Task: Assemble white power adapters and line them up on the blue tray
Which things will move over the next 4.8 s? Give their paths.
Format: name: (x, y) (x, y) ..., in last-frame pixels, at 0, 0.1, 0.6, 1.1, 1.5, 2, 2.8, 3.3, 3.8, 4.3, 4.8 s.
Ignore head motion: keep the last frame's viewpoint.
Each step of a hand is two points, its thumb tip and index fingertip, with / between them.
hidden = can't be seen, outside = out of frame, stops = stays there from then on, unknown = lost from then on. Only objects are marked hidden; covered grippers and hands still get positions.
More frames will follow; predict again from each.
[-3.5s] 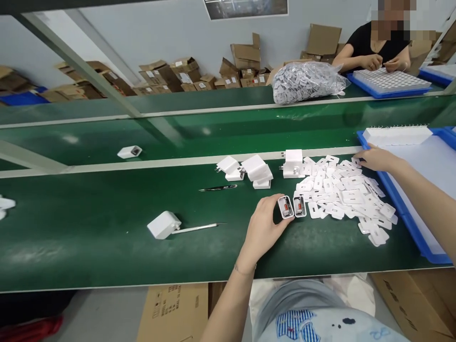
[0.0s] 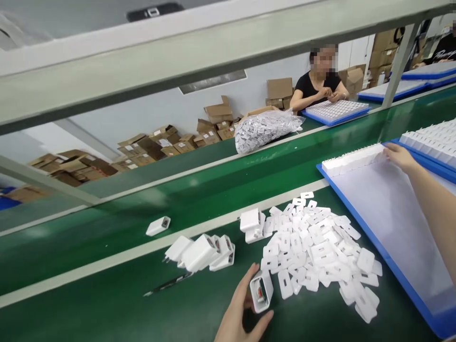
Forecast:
white power adapter: (261, 292) (263, 290) (247, 328) outside outside outside outside outside (402, 144) (387, 143) hidden
white power adapter: (158, 226) (158, 226) (158, 226) (158, 226) (158, 226) (158, 226) (158, 226) (158, 226) (158, 226) (256, 189) (236, 265)
white slotted cover plate: hidden hidden (313, 217) outside outside outside hidden hidden hidden hidden hidden
left hand: (265, 304)/(255, 268) (268, 300)/(261, 267) (260, 341)/(245, 306) outside outside outside unknown
right hand: (381, 145)/(381, 143) (377, 144)/(381, 135) (315, 224)/(311, 217) outside unknown

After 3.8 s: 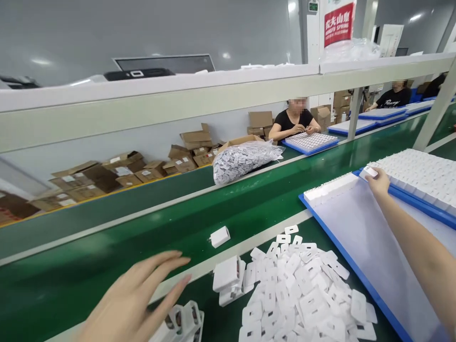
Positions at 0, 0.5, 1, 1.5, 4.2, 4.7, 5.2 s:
white power adapter: (370, 173) (358, 174) hidden hidden hidden hidden hidden
white power adapter: (220, 237) (236, 228) (227, 319) outside outside outside outside
left hand: (191, 265)/(197, 255) (245, 240)/(241, 230) outside outside unknown
right hand: (366, 171)/(368, 169) (351, 170)/(348, 166) (303, 260)/(299, 248) (273, 301)/(277, 298) unknown

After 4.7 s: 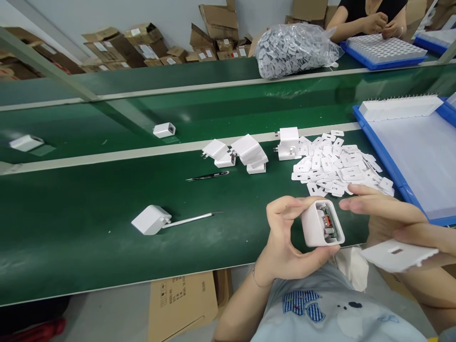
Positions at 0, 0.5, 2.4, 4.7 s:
white power adapter: (322, 224) (285, 224) (268, 250) (273, 255)
silver craft knife: (191, 219) (191, 219) (339, 250) (343, 237)
left hand: (343, 255)/(309, 210) (299, 240)/(265, 217) (284, 295)/(248, 237) (292, 297)/(258, 236)

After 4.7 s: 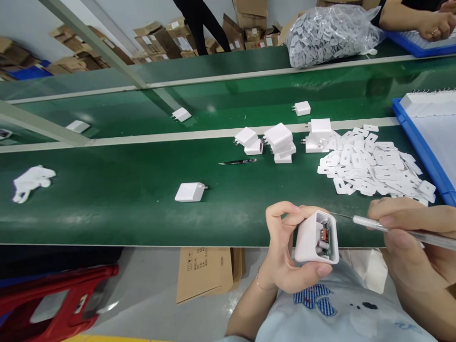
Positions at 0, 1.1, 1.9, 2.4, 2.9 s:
white power adapter: (317, 238) (316, 244) (316, 238) (330, 236) (276, 207)
silver craft knife: (399, 231) (399, 230) (405, 232) (396, 247) (332, 216)
left hand: (337, 280)/(301, 218) (333, 291)/(300, 220) (328, 276)/(300, 216) (345, 273)/(313, 213) (289, 217)/(259, 199)
right hand: (374, 230)/(380, 228) (374, 235)/(375, 234) (388, 230)/(392, 239) (357, 242)/(359, 250) (329, 199)/(321, 202)

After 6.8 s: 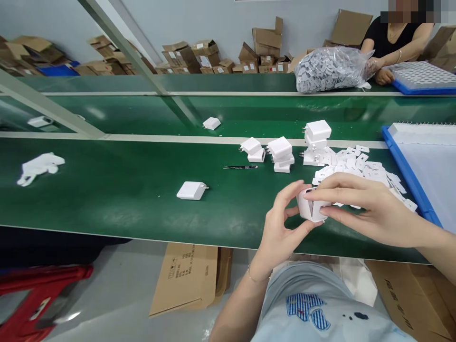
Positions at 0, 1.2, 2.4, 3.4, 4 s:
white power adapter: (311, 204) (324, 178) (327, 186) outside outside
white power adapter: (212, 123) (212, 123) (212, 123) (212, 123) (329, 100)
white slotted cover plate: (320, 208) (333, 186) hidden hidden hidden
left hand: (319, 221)/(307, 185) (333, 201)/(312, 169) (335, 206)/(320, 172) unknown
right hand: (326, 212)/(295, 202) (327, 193)/(317, 163) (337, 199)/(323, 203) outside outside

